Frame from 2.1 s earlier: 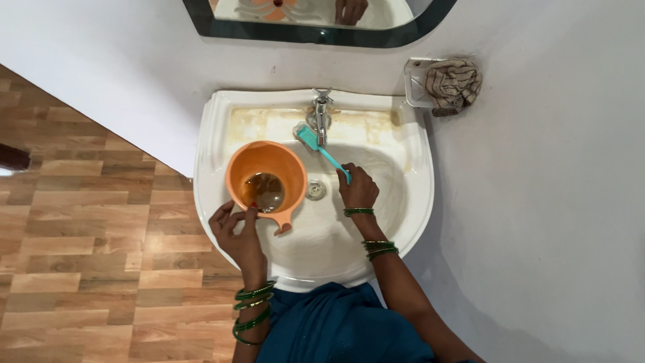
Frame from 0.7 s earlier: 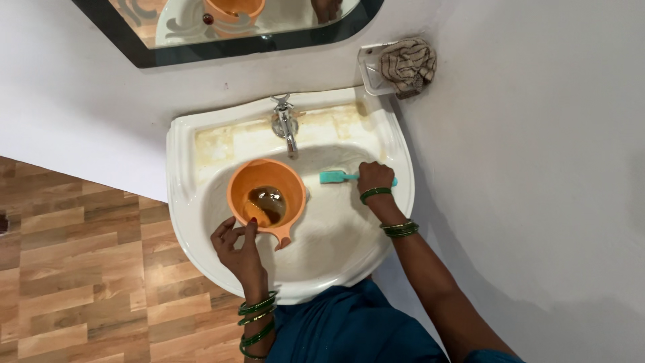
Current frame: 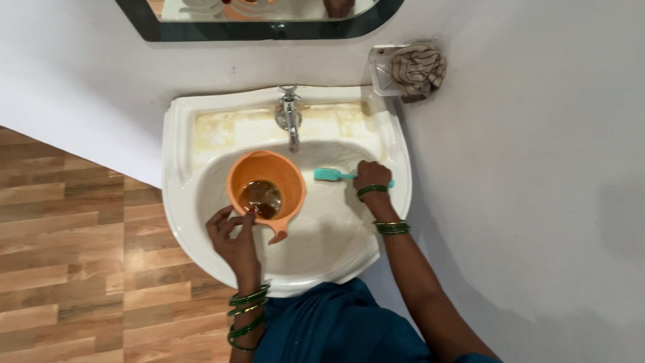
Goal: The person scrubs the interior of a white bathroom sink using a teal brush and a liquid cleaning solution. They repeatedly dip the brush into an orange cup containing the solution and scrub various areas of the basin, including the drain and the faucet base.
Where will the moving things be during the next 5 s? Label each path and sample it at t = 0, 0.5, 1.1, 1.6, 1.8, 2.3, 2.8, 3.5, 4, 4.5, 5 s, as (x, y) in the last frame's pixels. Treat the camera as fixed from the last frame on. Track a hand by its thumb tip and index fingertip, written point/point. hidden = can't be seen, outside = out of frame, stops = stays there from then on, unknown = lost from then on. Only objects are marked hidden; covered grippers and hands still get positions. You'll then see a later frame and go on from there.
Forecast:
orange plastic cup: (266, 190) (255, 186) (213, 187) (208, 178) (207, 175) (187, 167) (187, 171) (188, 173) (190, 174) (191, 173) (217, 194)
teal scrub brush: (349, 177) (300, 190) (281, 154) (271, 133) (268, 143) (259, 136) (280, 135) (275, 131) (257, 144) (288, 134) (265, 122)
left hand: (254, 213)/(251, 220) (244, 210)/(242, 219) (203, 215)/(201, 222) (187, 202)/(188, 207) (186, 199)/(186, 203) (166, 194)/(167, 200) (165, 198)/(167, 204) (165, 199)/(168, 207) (168, 198)/(169, 206) (169, 199)/(169, 207) (190, 209)/(184, 216)
right hand: (357, 180)/(363, 180) (304, 194)/(303, 190) (295, 183)/(293, 164) (279, 157)/(279, 147) (276, 168)/(278, 157) (271, 161)/(273, 146) (282, 165)/(283, 144) (278, 162)/(280, 142) (271, 170)/(270, 150) (300, 154)/(297, 140) (284, 131)/(274, 123)

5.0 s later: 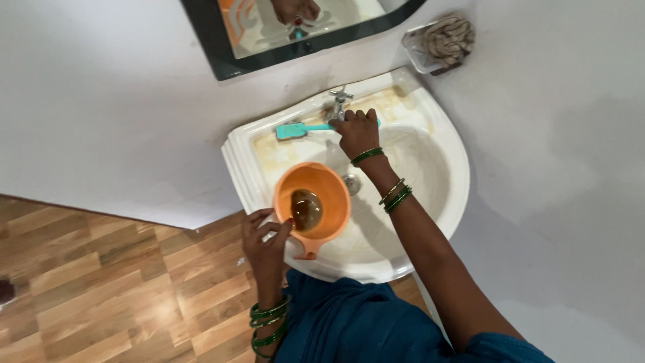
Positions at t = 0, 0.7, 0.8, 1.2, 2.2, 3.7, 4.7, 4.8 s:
orange plastic cup: (311, 203) (326, 211) (332, 211) (338, 212) (335, 221) (333, 205) (314, 189) (308, 184)
teal scrub brush: (321, 128) (305, 137) (308, 130) (301, 135) (292, 147) (320, 147) (348, 153) (351, 147)
left hand: (290, 223)/(286, 232) (306, 228)/(301, 234) (313, 227)/(307, 232) (317, 227)/(312, 232) (318, 226)/(313, 232) (316, 222)/(313, 227) (301, 213)/(302, 221) (297, 211)/(298, 218)
right hand: (342, 132)/(329, 127) (330, 131)/(313, 129) (332, 132)/(314, 126) (325, 136)/(308, 130) (310, 163)/(299, 144) (335, 159)/(335, 156) (364, 166)/(358, 157) (362, 164)/(358, 151)

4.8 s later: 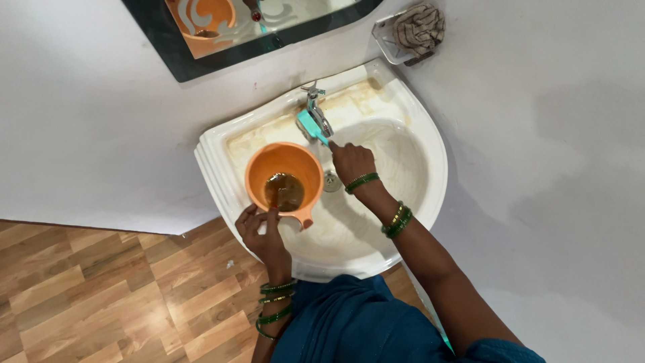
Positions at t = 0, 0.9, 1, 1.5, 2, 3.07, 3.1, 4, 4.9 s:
orange plastic cup: (283, 180) (272, 169) (273, 170) (308, 178) (335, 175) (345, 172) (345, 172) (357, 168) (332, 177)
teal scrub brush: (324, 140) (314, 148) (318, 158) (347, 133) (350, 126) (351, 135) (352, 135) (372, 112) (347, 144)
left hand: (274, 209)/(276, 215) (270, 202)/(273, 211) (270, 203)/(273, 211) (302, 205)/(302, 213) (335, 201)/(329, 206) (344, 199)/(345, 205) (344, 199)/(345, 205) (358, 194)/(341, 196) (334, 206)/(324, 209)
right hand: (338, 156)/(333, 143) (328, 173)/(324, 153) (331, 178)/(326, 162) (357, 146)/(352, 133) (361, 141)/(356, 129) (364, 146)/(356, 135) (365, 147)/(357, 136) (380, 121)/(374, 114) (354, 160)/(348, 144)

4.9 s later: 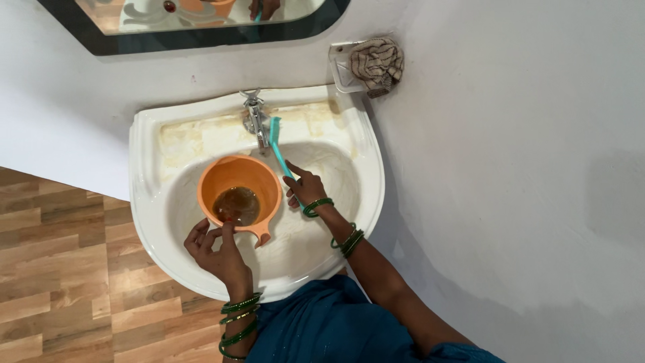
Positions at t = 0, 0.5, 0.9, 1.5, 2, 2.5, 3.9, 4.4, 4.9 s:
orange plastic cup: (239, 195) (249, 195) (285, 190) (284, 187) (286, 185) (283, 186) (295, 188) stops
teal scrub brush: (282, 161) (287, 148) (350, 124) (341, 145) (331, 152) (298, 149) (343, 123) (337, 129) (342, 124)
left hand: (231, 224)/(220, 225) (240, 221)/(239, 229) (270, 212)/(267, 219) (270, 210)/(255, 205) (273, 204)/(258, 199) (272, 207)/(269, 213) (283, 209)/(260, 203) stops
right hand: (284, 179)/(286, 161) (291, 163)/(294, 148) (360, 140)/(360, 136) (343, 167)/(344, 166) (337, 168)/(338, 153) (317, 166)/(310, 150) (354, 147)/(353, 129) (343, 150)/(344, 135) (350, 147)/(350, 131)

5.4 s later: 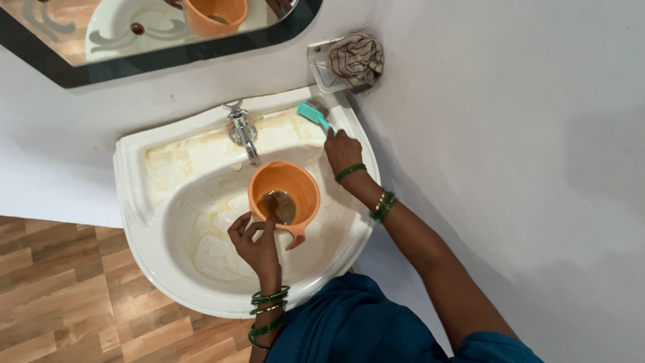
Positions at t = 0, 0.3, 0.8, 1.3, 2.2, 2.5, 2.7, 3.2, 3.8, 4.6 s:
orange plastic cup: (283, 197) (272, 197) (264, 202) (259, 206) (260, 208) (269, 208) (272, 208) (269, 208) (255, 212) (174, 220)
teal scrub brush: (326, 126) (298, 129) (288, 145) (289, 160) (337, 158) (332, 153) (339, 160) (336, 149) (305, 159) (268, 193)
left hand: (274, 219)/(249, 216) (263, 220)/(241, 218) (257, 226)/(236, 226) (251, 226)/(236, 227) (250, 229)/(250, 239) (258, 229)/(256, 239) (259, 229)/(258, 239) (258, 229)/(255, 240) (244, 235)/(220, 236) (160, 244)/(159, 254)
right hand: (338, 146)/(336, 130) (311, 147)/(309, 132) (312, 161)/(298, 146) (301, 180)/(299, 162) (341, 187)/(347, 163) (336, 178)/(337, 159) (344, 185)/(344, 167) (342, 177)/(342, 157) (314, 187)/(313, 164) (266, 197)/(268, 188)

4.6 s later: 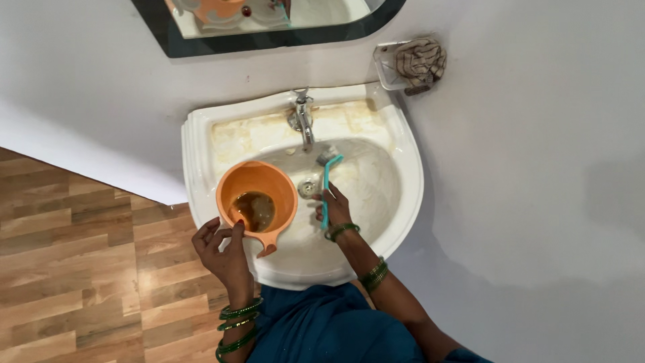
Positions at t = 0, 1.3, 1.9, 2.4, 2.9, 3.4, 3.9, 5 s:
orange plastic cup: (256, 201) (217, 182) (223, 181) (227, 180) (226, 175) (216, 165) (206, 135) (194, 140)
teal scrub brush: (326, 187) (278, 176) (291, 169) (289, 166) (287, 163) (286, 160) (257, 169) (234, 204)
left hand: (242, 222)/(239, 232) (194, 205)/(194, 215) (203, 205)/(203, 212) (208, 205)/(209, 214) (207, 202)/(208, 211) (199, 194)/(192, 193) (182, 164)/(163, 154) (172, 165)/(172, 176)
right hand: (326, 191)/(325, 182) (292, 204)/(288, 179) (297, 198)/(295, 180) (287, 202)/(285, 187) (287, 192)/(282, 177) (298, 187)/(295, 169) (274, 191)/(263, 169) (259, 232)/(244, 208)

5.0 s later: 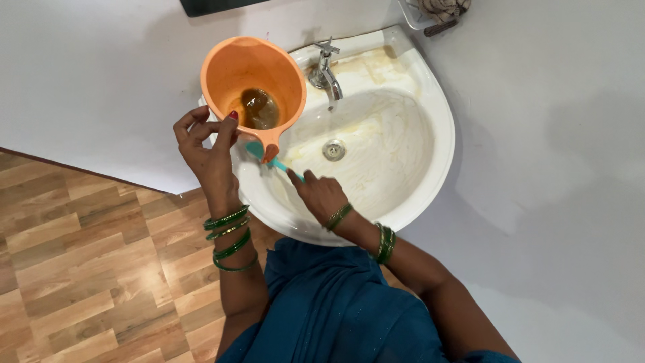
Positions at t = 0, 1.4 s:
orange plastic cup: (253, 87) (254, 105)
teal scrub brush: (280, 166) (308, 132)
left hand: (234, 116)/(233, 129) (239, 133)/(239, 145)
right hand: (309, 192)/(291, 169) (324, 158)/(320, 134)

